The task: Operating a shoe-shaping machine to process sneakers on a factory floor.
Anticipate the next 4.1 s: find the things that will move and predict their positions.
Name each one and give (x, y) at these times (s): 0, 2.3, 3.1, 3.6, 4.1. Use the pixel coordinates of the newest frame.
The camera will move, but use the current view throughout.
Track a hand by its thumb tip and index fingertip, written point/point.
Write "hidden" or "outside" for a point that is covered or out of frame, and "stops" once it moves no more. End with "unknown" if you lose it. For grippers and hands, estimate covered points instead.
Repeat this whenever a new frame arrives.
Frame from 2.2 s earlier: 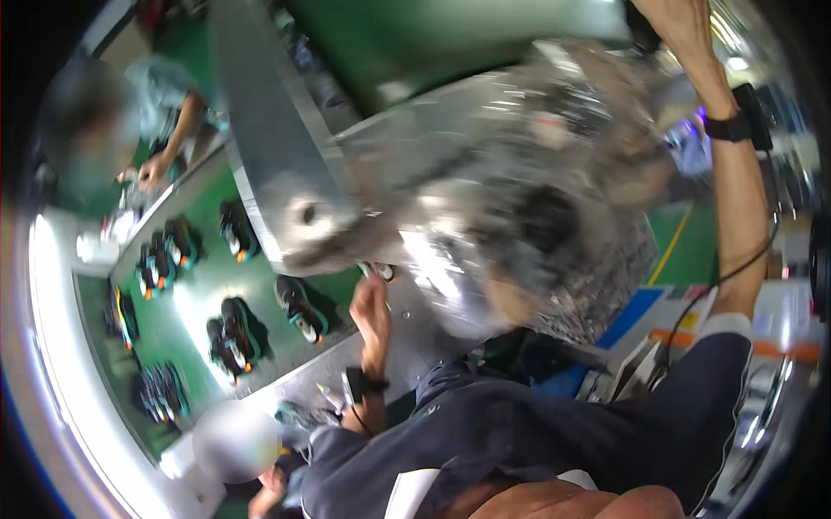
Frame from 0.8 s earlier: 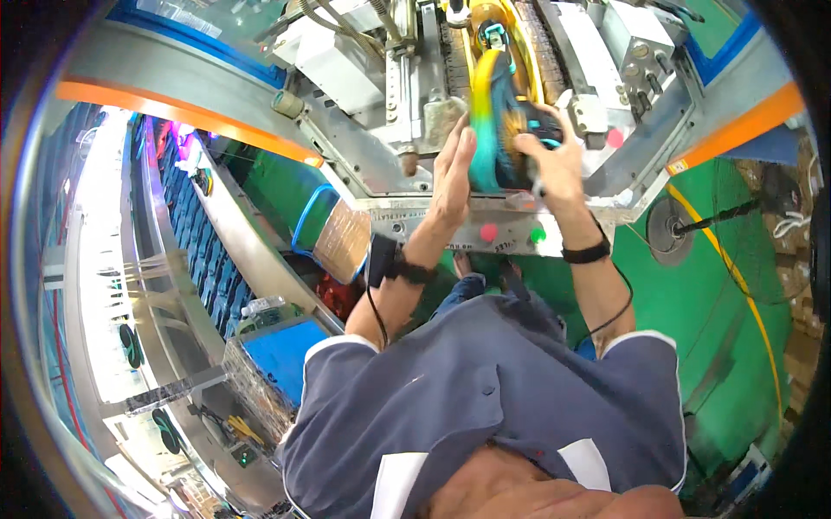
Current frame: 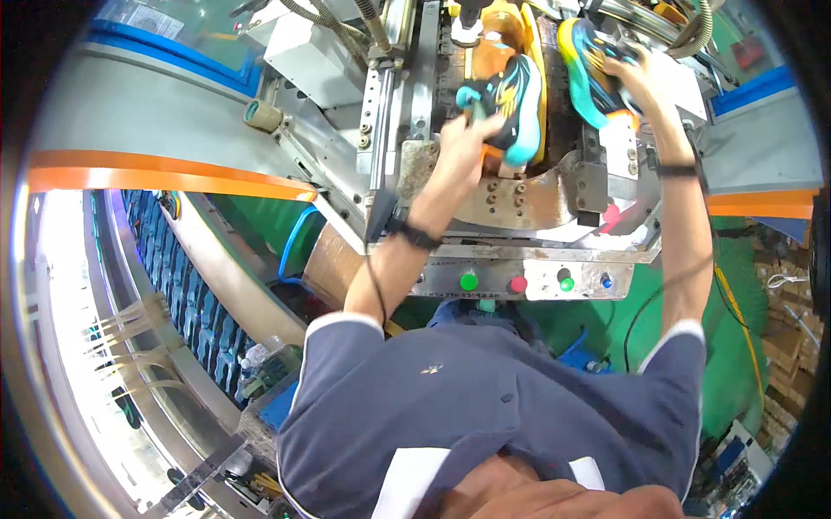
black sneaker with teal and yellow sole: (509, 109) (404, 469) (400, 481) hidden hidden
black sneaker with teal and yellow sole: (597, 71) hidden hidden hidden (594, 174)
black sneaker with teal and yellow sole: hidden hidden hidden outside (490, 294)
left hand: (500, 121)/(495, 112) (407, 457)/(413, 468) (403, 476)/(405, 489) outside/(340, 491) (495, 328)/(448, 280)

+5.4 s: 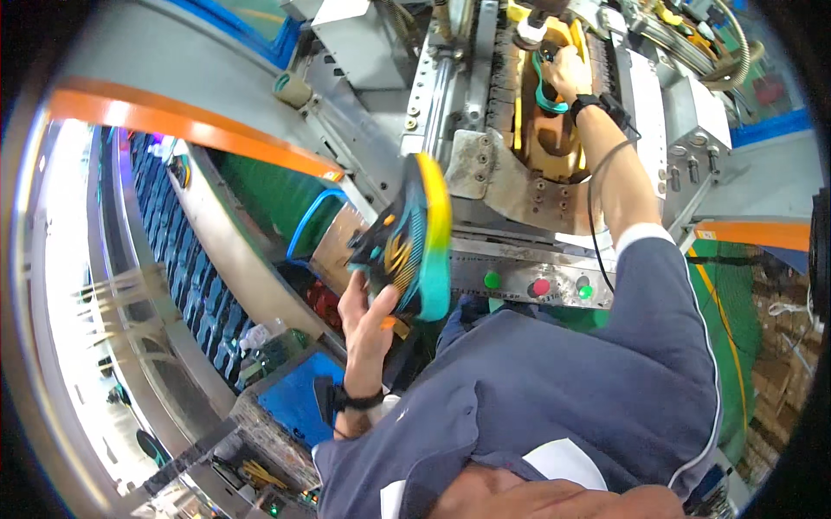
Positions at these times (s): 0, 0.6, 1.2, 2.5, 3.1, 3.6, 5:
black sneaker with teal and yellow sole: (406, 240) (402, 373) (412, 456) (366, 501) hidden hidden hidden
black sneaker with teal and yellow sole: (551, 78) (550, 96) stops
black sneaker with teal and yellow sole: hidden hidden hidden hidden outside outside (281, 465)
left hand: (390, 289)/(379, 257) (411, 385)/(405, 370) (419, 457)/(418, 449) (358, 517)/(358, 512) outside outside (291, 466)/(278, 444)
right hand: (547, 60)/(562, 58) (470, 256)/(464, 250) (422, 251)/(415, 240) (227, 322)/(233, 307) (241, 379)/(247, 364) (234, 429)/(222, 413) (303, 465)/(278, 441)

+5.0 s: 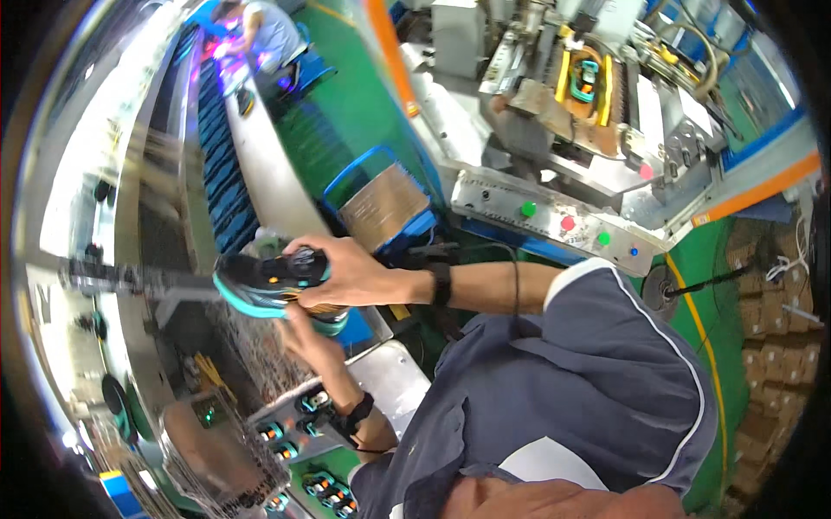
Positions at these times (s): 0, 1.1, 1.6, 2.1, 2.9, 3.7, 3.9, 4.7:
black sneaker with teal and yellow sole: (584, 78) (583, 76) (525, 104) (460, 191) (408, 391) (364, 448) stops
black sneaker with teal and yellow sole: (279, 283) (682, 145) (586, 87) (590, 78) stops
left hand: (282, 309)/(274, 289) (588, 82)/(573, 73) (520, 122)/(499, 119) (462, 214)/(448, 208) (415, 389)/(411, 387) (354, 456)/(356, 461) outside (154, 464)/(141, 469)
right hand: (305, 298)/(292, 253) (690, 149)/(699, 146) (586, 73)/(598, 78) (569, 93)/(573, 83) (506, 181)/(505, 178) (271, 220)/(270, 205) (252, 228)/(263, 217) (242, 255)/(258, 247)

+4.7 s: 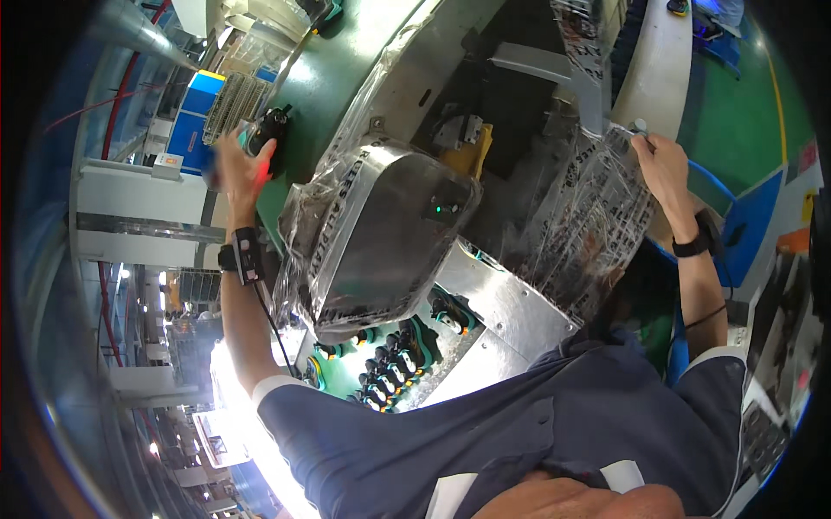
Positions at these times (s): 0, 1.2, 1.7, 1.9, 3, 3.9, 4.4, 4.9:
black sneaker with teal and yellow sole: hidden hidden hidden hidden (687, 377) (445, 296) (393, 270) hidden

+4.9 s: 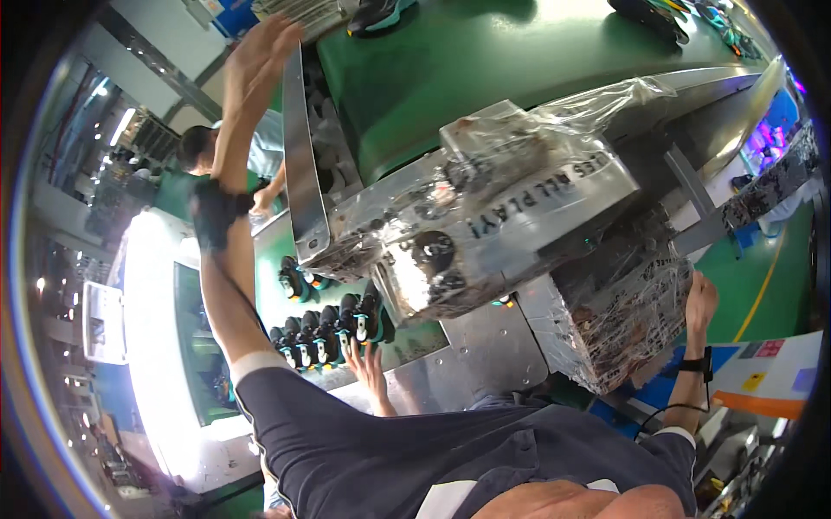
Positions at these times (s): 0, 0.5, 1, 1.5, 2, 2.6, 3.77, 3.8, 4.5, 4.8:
black sneaker with teal and yellow sole: outside outside outside outside outside outside (691, 492) (691, 487) (594, 465) (493, 400)
black sneaker with teal and yellow sole: hidden outside (713, 303) (640, 394) (709, 449) hidden outside outside outside outside
left hand: (298, 41)/(285, 21) (383, 26)/(347, 7) (652, 260)/(671, 159) (611, 332)/(631, 296) (630, 347)/(624, 288) outside (680, 492)/(688, 472) (677, 490)/(686, 469) (584, 463)/(578, 451) (490, 394)/(483, 388)
right hand: (699, 272)/(700, 297) (690, 280)/(690, 298) (700, 307)/(727, 265) (657, 352)/(680, 302) (660, 379)/(694, 352) outside outside outside (633, 470)/(637, 466) (643, 466)/(647, 463)

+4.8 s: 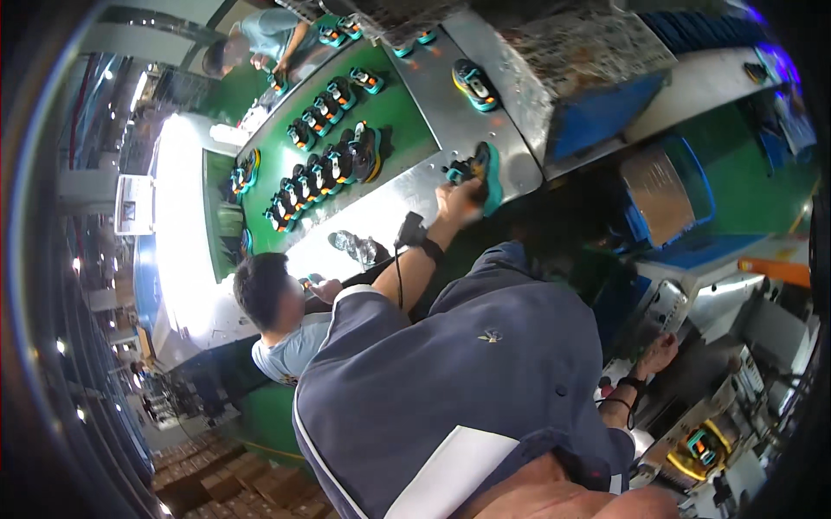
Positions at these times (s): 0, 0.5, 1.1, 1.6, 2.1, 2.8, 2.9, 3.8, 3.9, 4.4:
black sneaker with teal and yellow sole: (476, 178) (412, 128) (416, 131) (416, 131) (416, 131) (416, 131) hidden hidden hidden hidden
black sneaker with teal and yellow sole: hidden hidden hidden outside outside (586, 10) (586, 34) outside (584, 9) (690, 427)
left hand: (477, 180)/(472, 180) (426, 133)/(411, 134) (264, 12)/(252, 9) outside outside (509, 9)/outside (536, 45)/outside (546, 17)/outside (565, 27)/(579, 24) (699, 409)/(698, 399)
right hand: (667, 331)/(672, 332) (696, 161)/(708, 159) (662, 51)/(671, 70) (653, 55)/(663, 72) (649, 43)/(658, 58) (610, 17)/outside (590, 46)/(613, 18) (572, 33)/(597, 11) (588, 50)/(625, 29) (671, 437)/(681, 445)

